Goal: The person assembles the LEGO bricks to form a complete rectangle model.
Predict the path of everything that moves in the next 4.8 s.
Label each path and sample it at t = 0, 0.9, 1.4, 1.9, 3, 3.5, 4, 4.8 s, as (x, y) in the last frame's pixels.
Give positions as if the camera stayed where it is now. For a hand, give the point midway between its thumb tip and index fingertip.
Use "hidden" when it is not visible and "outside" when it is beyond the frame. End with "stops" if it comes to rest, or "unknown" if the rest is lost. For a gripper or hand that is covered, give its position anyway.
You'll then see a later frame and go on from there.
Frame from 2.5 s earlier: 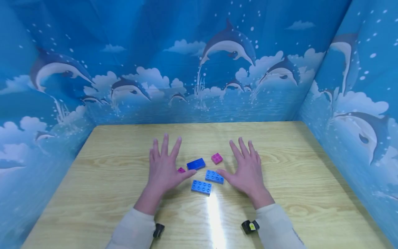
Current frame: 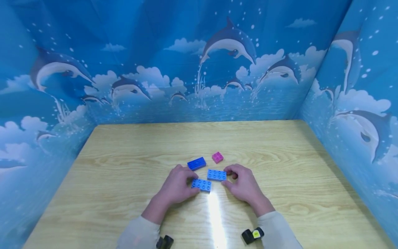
dark blue 2x4 LEGO brick: (197, 164) (197, 164) (197, 164) (197, 164) (197, 163) (201, 164) (206, 169) (209, 177)
left hand: (199, 185) (196, 182) (196, 181) (196, 180) (193, 164) (196, 165) (201, 170) (206, 176)

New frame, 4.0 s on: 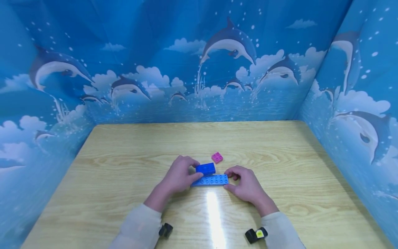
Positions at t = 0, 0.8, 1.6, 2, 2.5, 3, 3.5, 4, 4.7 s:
dark blue 2x4 LEGO brick: (206, 169) (209, 177) stops
left hand: (201, 170) (205, 176) (205, 178) (205, 178) (205, 179) (205, 179) (205, 179) (200, 178) (196, 181)
right hand: (224, 182) (224, 181) (217, 177) (215, 177) (215, 179) (214, 179) (214, 179) (215, 179) (217, 177)

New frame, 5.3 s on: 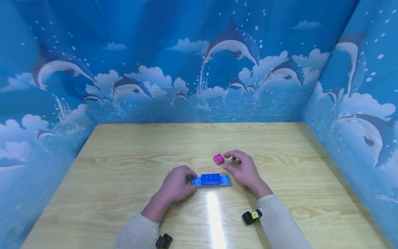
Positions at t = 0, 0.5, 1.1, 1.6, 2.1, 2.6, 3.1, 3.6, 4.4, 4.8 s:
pink 2x2 LEGO brick: (219, 159) (219, 159) (218, 159) (220, 159) (224, 159) (227, 166) (228, 173) (226, 178) stops
right hand: (223, 161) (219, 158) (217, 159) (219, 159) (223, 160) (225, 167) (226, 174) (224, 179) stops

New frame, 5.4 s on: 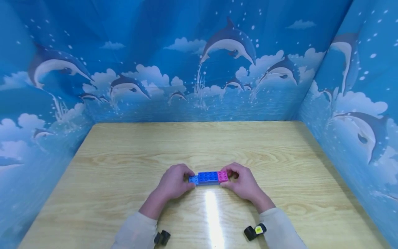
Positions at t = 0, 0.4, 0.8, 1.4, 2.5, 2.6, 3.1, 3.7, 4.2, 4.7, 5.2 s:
pink 2x2 LEGO brick: hidden hidden (179, 172) (179, 173) (187, 173) (188, 173) (191, 177) stops
left hand: (194, 181) (194, 180) (186, 172) (179, 174) (188, 174) (189, 175) (192, 178) stops

